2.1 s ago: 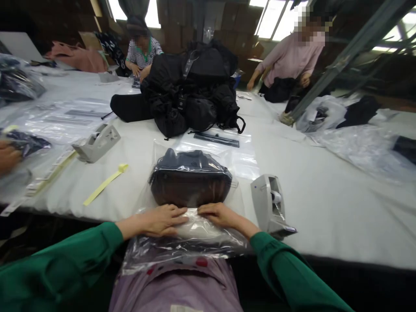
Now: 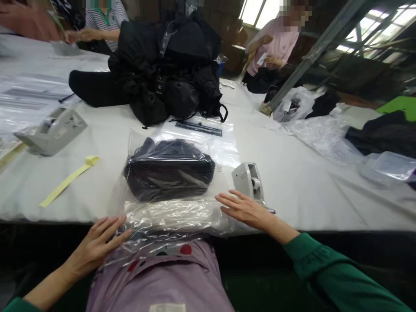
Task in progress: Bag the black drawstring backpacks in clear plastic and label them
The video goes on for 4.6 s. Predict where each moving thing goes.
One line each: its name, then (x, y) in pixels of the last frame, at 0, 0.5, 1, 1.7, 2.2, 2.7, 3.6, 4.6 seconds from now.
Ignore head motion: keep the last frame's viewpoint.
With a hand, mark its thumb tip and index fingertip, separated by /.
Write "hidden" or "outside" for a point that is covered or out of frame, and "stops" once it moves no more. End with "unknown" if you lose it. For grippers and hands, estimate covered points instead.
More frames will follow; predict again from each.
black backpack in clear plastic bag: (170, 176) (170, 176) (174, 170) (172, 169) (171, 165) (171, 167) stops
left hand: (108, 238)/(125, 232) (97, 228)/(118, 229) (123, 224)/(136, 217) (102, 182)/(111, 183) (112, 168)/(112, 170) (111, 176)/(110, 178) (141, 191)/(123, 172) (167, 166)/(170, 155)
right hand: (232, 208)/(218, 209) (238, 202)/(217, 201) (222, 211)/(211, 210) (225, 175)/(220, 175) (217, 171)/(214, 167) (221, 173)/(220, 170) (218, 168)/(218, 167) (215, 160)/(215, 161)

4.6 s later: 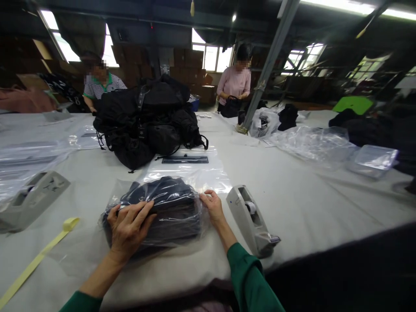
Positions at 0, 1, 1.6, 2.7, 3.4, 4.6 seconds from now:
black backpack in clear plastic bag: (156, 215) (149, 217) (152, 218) (153, 217) (145, 217) (146, 213)
left hand: (152, 213)/(153, 200) (150, 211)/(150, 200) (151, 210)/(151, 200) (152, 210)/(153, 200) (150, 209)/(151, 199) (146, 214)/(139, 195)
right hand: (202, 193)/(203, 193) (269, 231)/(267, 236) (266, 231)/(266, 235) (198, 220)/(199, 226) (175, 202)/(180, 205) (160, 212)/(146, 198)

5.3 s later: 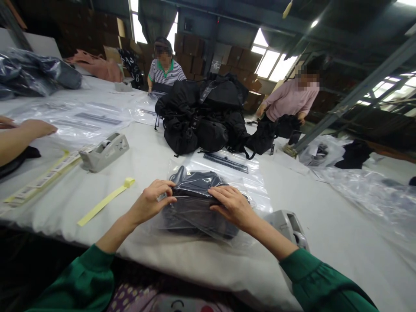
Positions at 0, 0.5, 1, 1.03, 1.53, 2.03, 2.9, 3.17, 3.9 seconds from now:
black backpack in clear plastic bag: (200, 203) (198, 206) (204, 209) (207, 209) (208, 211) (204, 212) (196, 214) (192, 209) (189, 190)
left hand: (173, 196)/(169, 197) (174, 201)/(176, 188) stops
right hand: (211, 204)/(207, 191) (317, 227)/(308, 222) (330, 283)/(320, 285) (328, 282)/(319, 283) (323, 279)/(317, 279) outside (184, 212)/(188, 214) (184, 194)/(187, 196) (190, 183)/(189, 190)

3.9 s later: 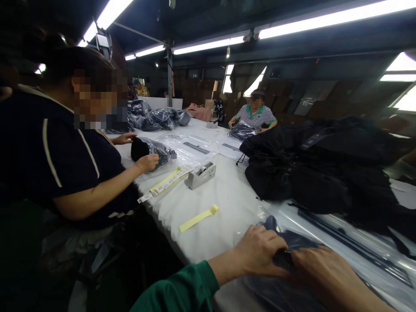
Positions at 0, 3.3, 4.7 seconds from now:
black backpack in clear plastic bag: (302, 273) hidden outside

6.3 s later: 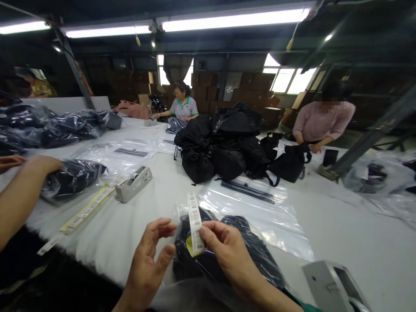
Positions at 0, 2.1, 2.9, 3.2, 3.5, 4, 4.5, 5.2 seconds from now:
yellow strip of barcode labels: (195, 229) (203, 285) (206, 281) (212, 271) (218, 288) (239, 291) outside outside
left hand: (176, 241)/(173, 219) (199, 278)/(195, 298) (203, 284)/(206, 274) (208, 307)/(215, 279) (216, 299)/(221, 281) outside outside outside
right hand: (199, 223)/(194, 231) (203, 286)/(199, 280) (215, 288)/(212, 278) (223, 305)/(221, 307) outside outside/(245, 307) outside outside

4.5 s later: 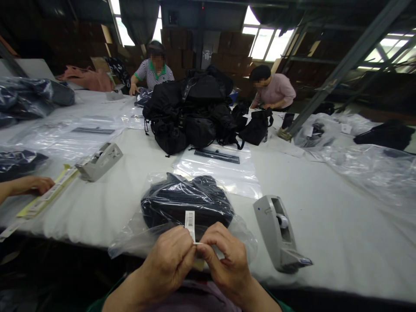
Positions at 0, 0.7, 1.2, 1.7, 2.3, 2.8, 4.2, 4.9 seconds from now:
black backpack in clear plastic bag: (187, 205) (187, 205) (187, 205) (187, 205) (191, 190) (190, 182) (189, 185) (188, 182)
yellow strip of barcode labels: (191, 232) (197, 262) (192, 262) (115, 167) (142, 176) stops
white barcode sticker: hidden hidden hidden (213, 204) (209, 171) (203, 173) (201, 163) (202, 173)
left hand: (193, 246)/(194, 256) (193, 243)/(190, 258) (192, 239)/(186, 257) (116, 168)/(116, 169) (186, 189)/(196, 180) (197, 168)/(196, 175) (198, 165)/(196, 168) (188, 194)/(197, 184)
right hand: (200, 241)/(200, 252) (201, 240)/(201, 250) (199, 236)/(196, 242) (219, 192)/(212, 202) (211, 174)/(209, 170) (206, 174)/(201, 171) (202, 157)/(203, 165) (202, 170)/(205, 176)

